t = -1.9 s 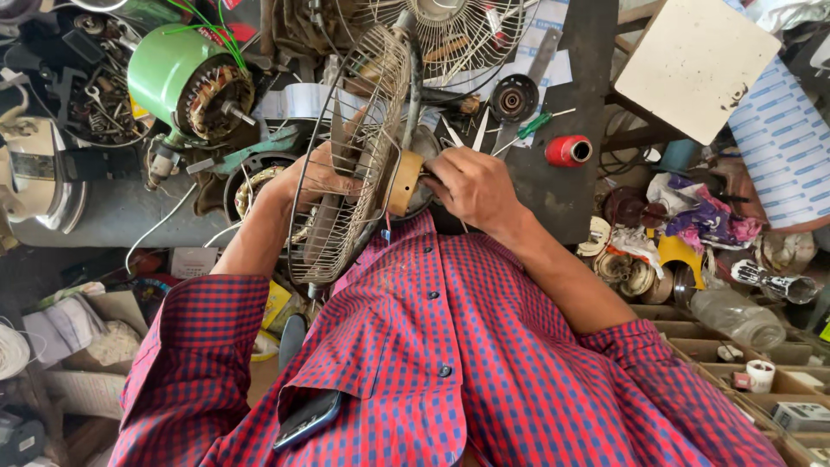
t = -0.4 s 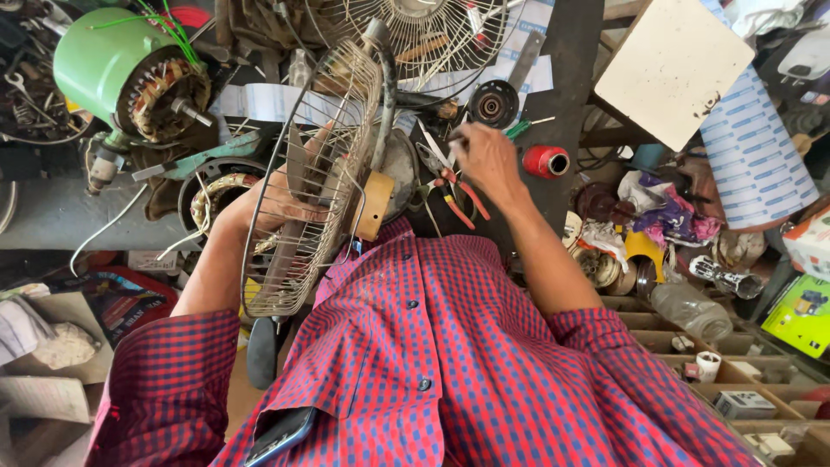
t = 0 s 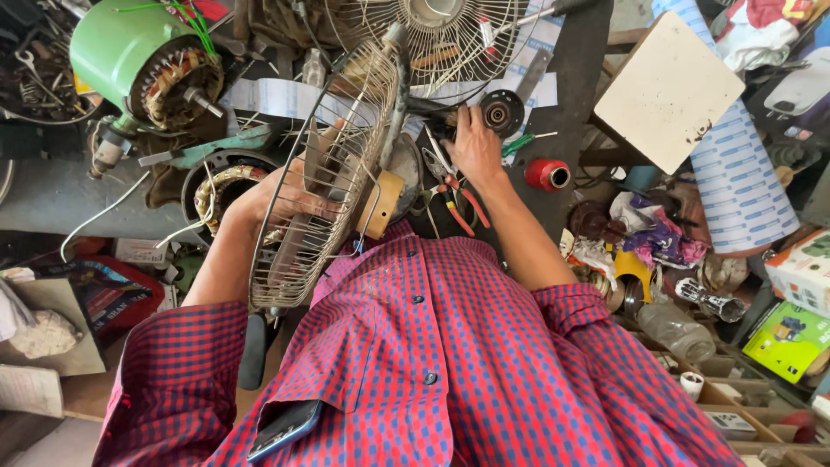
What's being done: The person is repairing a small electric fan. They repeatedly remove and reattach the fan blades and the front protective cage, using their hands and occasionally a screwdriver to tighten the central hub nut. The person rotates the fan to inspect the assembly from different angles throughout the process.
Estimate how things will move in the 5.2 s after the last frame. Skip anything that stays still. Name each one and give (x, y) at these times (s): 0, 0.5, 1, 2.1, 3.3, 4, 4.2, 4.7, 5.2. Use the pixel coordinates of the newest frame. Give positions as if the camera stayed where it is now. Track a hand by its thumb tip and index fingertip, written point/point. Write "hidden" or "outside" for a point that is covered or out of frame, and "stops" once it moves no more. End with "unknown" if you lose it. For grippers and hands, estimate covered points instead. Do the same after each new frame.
small table fan with wire cage and white blades: (340, 182) (338, 182) (331, 195) (338, 208) (344, 218) (340, 230) (367, 224) (358, 233) (354, 234)
left hand: (340, 217)/(344, 146) (336, 223)/(333, 128) (329, 237)/(327, 138) (336, 253)/(317, 140) (363, 262)/(295, 165) (298, 321)/(254, 306) (298, 321)/(249, 302) (293, 325)/(254, 304) (293, 322)/(255, 302)
right hand: (449, 142)/(464, 109) (466, 129)/(458, 107) (459, 124)/(441, 111) (445, 113)/(435, 101) (352, 76)/(335, 95) (384, 100)/(361, 115) (378, 102)/(361, 110) (358, 160)/(346, 173) (326, 175)/(325, 184)

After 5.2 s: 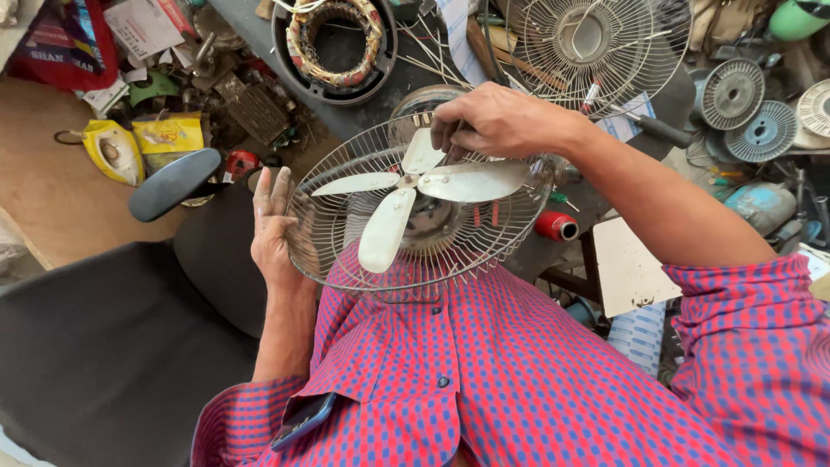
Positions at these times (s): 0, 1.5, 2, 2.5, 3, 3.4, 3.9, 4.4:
left hand: (288, 220)/(265, 171) (286, 220)/(266, 172) (286, 221)/(265, 171) (288, 222)/(264, 171) (288, 219)/(265, 170) (289, 219)/(266, 168) (286, 217)/(263, 167) (282, 204)/(261, 156)
right hand: (456, 142)/(444, 146) (422, 169)/(400, 159) (422, 166)/(422, 154) (428, 168)/(423, 158) (422, 162)/(424, 150) (426, 169)/(426, 151) (433, 169)/(439, 162) (452, 131)/(446, 118)

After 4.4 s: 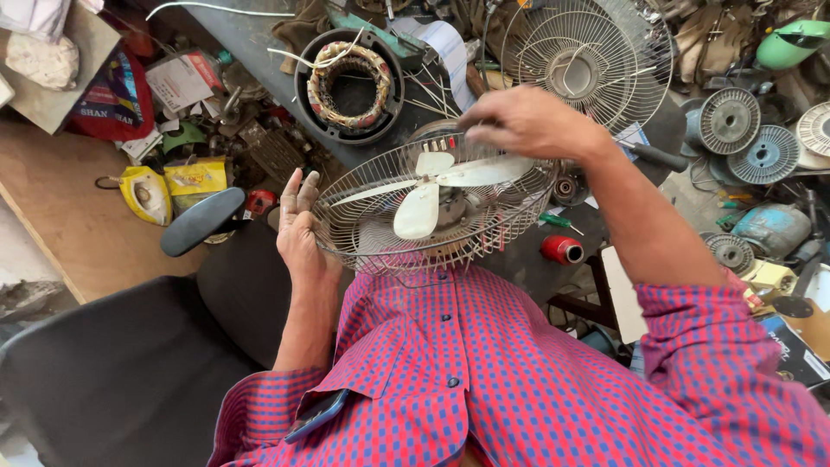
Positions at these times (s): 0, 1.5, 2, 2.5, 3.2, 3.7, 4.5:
small table fan with wire cage and white blades: (434, 197) (431, 141) (436, 146) (449, 153) (451, 123) (454, 120) (457, 133)
left hand: (314, 213)/(297, 171) (397, 56)/(443, 69) (402, 67)/(444, 74) (412, 86)/(444, 77) (435, 84)/(466, 87) (430, 95)/(462, 91) unknown
right hand: (470, 141)/(464, 131) (418, 208)/(473, 188) (407, 199)/(463, 186) (416, 201)/(485, 185) (422, 181)/(496, 162) (422, 181)/(497, 161) (419, 192)/(496, 174)

